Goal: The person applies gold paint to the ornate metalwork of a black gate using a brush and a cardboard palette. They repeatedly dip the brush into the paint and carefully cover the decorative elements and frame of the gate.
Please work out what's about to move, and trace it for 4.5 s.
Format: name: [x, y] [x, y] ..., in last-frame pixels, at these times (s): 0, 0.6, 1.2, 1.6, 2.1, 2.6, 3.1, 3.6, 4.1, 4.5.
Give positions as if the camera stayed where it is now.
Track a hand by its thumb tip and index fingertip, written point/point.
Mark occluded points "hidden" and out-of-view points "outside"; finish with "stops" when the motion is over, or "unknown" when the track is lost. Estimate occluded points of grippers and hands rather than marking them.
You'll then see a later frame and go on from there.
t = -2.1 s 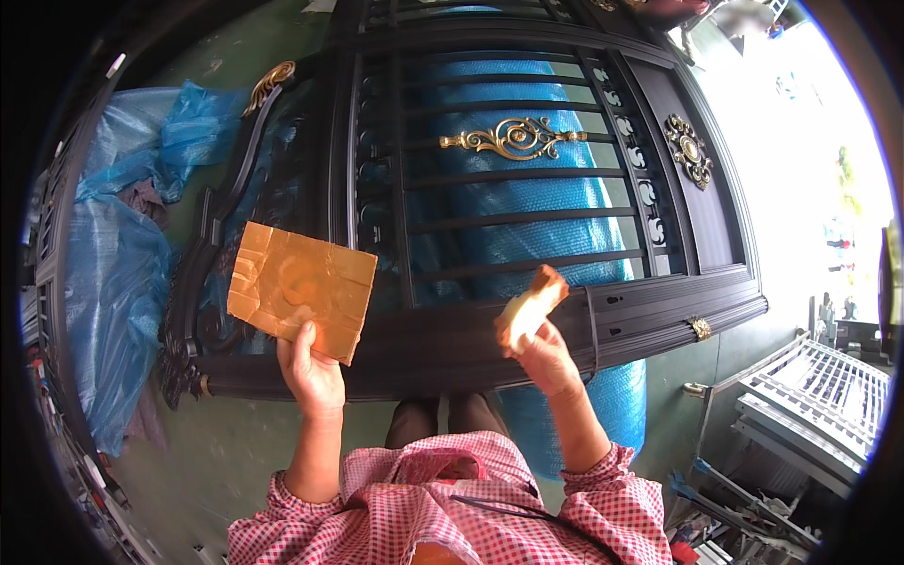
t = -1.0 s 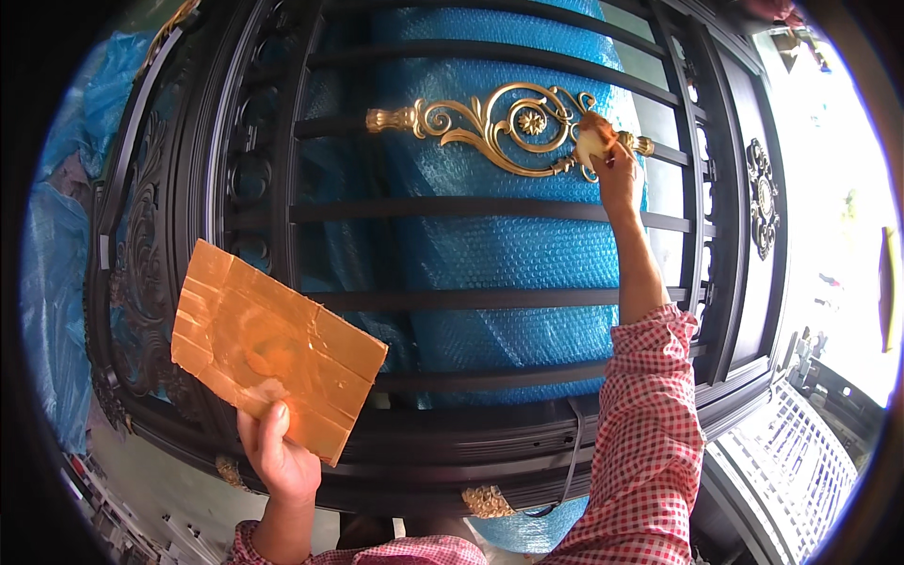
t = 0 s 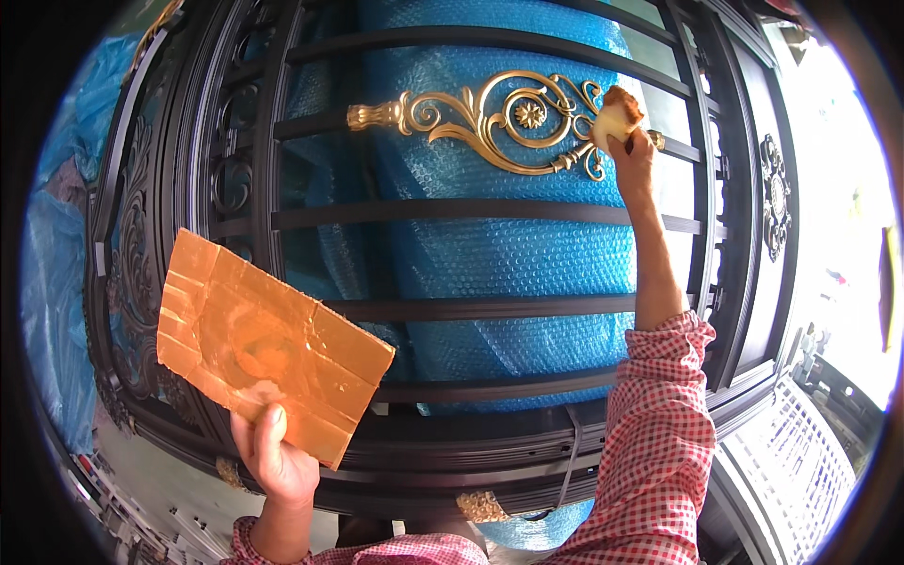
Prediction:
paint-stained sponge: [617, 117] [597, 123] [588, 138] [596, 132] [590, 118] [573, 73] [580, 71] [606, 72] [503, 63] [527, 56]
right hand: [604, 140]/[610, 135] [596, 142]/[606, 143] [588, 154]/[597, 154] [588, 153]/[592, 148] [600, 139]/[611, 132] [576, 94]/[583, 86] [581, 96]/[593, 92] [591, 93]/[600, 89] [522, 79]/[534, 66] [521, 80]/[534, 75]

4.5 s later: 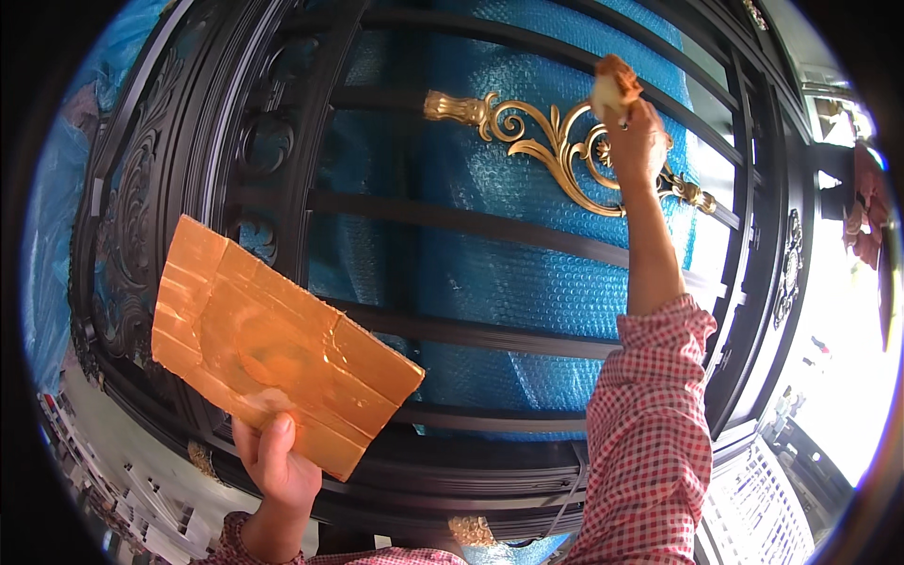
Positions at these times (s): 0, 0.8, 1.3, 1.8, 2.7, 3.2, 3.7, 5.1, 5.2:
gold-painted cardboard palette: [280, 347] [268, 353] [253, 349] [272, 350] [295, 347] [299, 341] [310, 341] [336, 334] [337, 334]
paint-stained sponge: [614, 88] [605, 96] [702, 155] [692, 172] [696, 201] [711, 202] [718, 213] [712, 198] [711, 197]
left hand: [273, 421]/[265, 373] [261, 424]/[252, 376] [249, 417]/[238, 365] [267, 419]/[252, 363] [286, 420]/[272, 363] [292, 417]/[280, 360] [304, 417]/[285, 354] [322, 414]/[311, 358] [322, 415]/[311, 357]
right hand: [603, 109]/[617, 107] [594, 125]/[608, 120] [683, 167]/[694, 178] [690, 188]/[700, 184] [699, 210]/[707, 205] [693, 209]/[707, 202] [697, 210]/[708, 216] [696, 206]/[710, 205] [694, 205]/[707, 206]

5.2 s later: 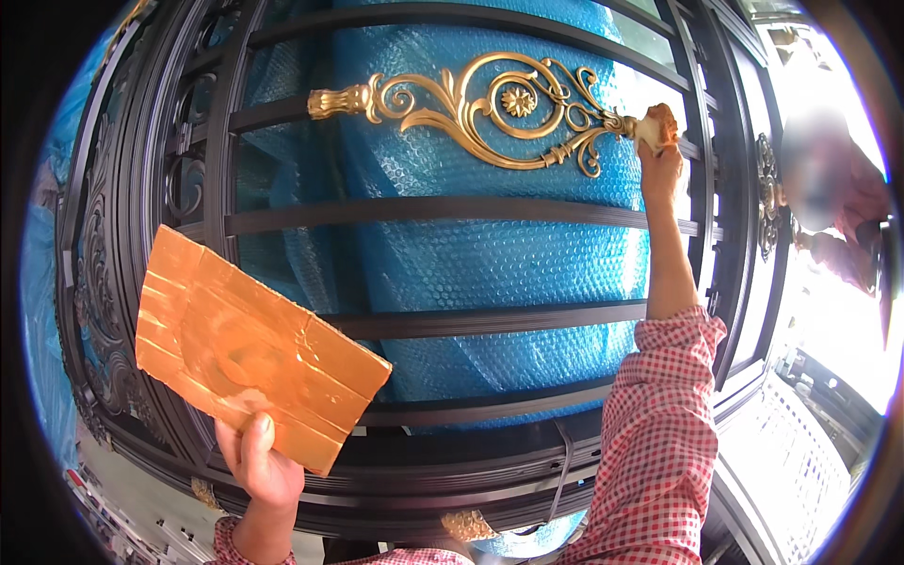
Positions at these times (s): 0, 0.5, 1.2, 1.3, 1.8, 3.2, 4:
gold-painted cardboard palette: [257, 349] [252, 354] [229, 362] [232, 361] [216, 367] [186, 404] [161, 432]
paint-stained sponge: [657, 129] [605, 95] [639, 86] [648, 81] [589, 91] [383, 55] [197, 442]
left hand: [257, 426]/[240, 374] [252, 434]/[235, 379] [233, 436]/[218, 386] [234, 433]/[219, 387] [222, 434]/[212, 396] [199, 461]/[181, 425] [187, 475]/[180, 453]
right hand: [639, 140]/[655, 139] [610, 121]/[618, 118] [623, 106]/[640, 107] [632, 98]/[649, 106] [576, 117]/[583, 108] [388, 87]/[409, 75] [199, 461]/[200, 405]

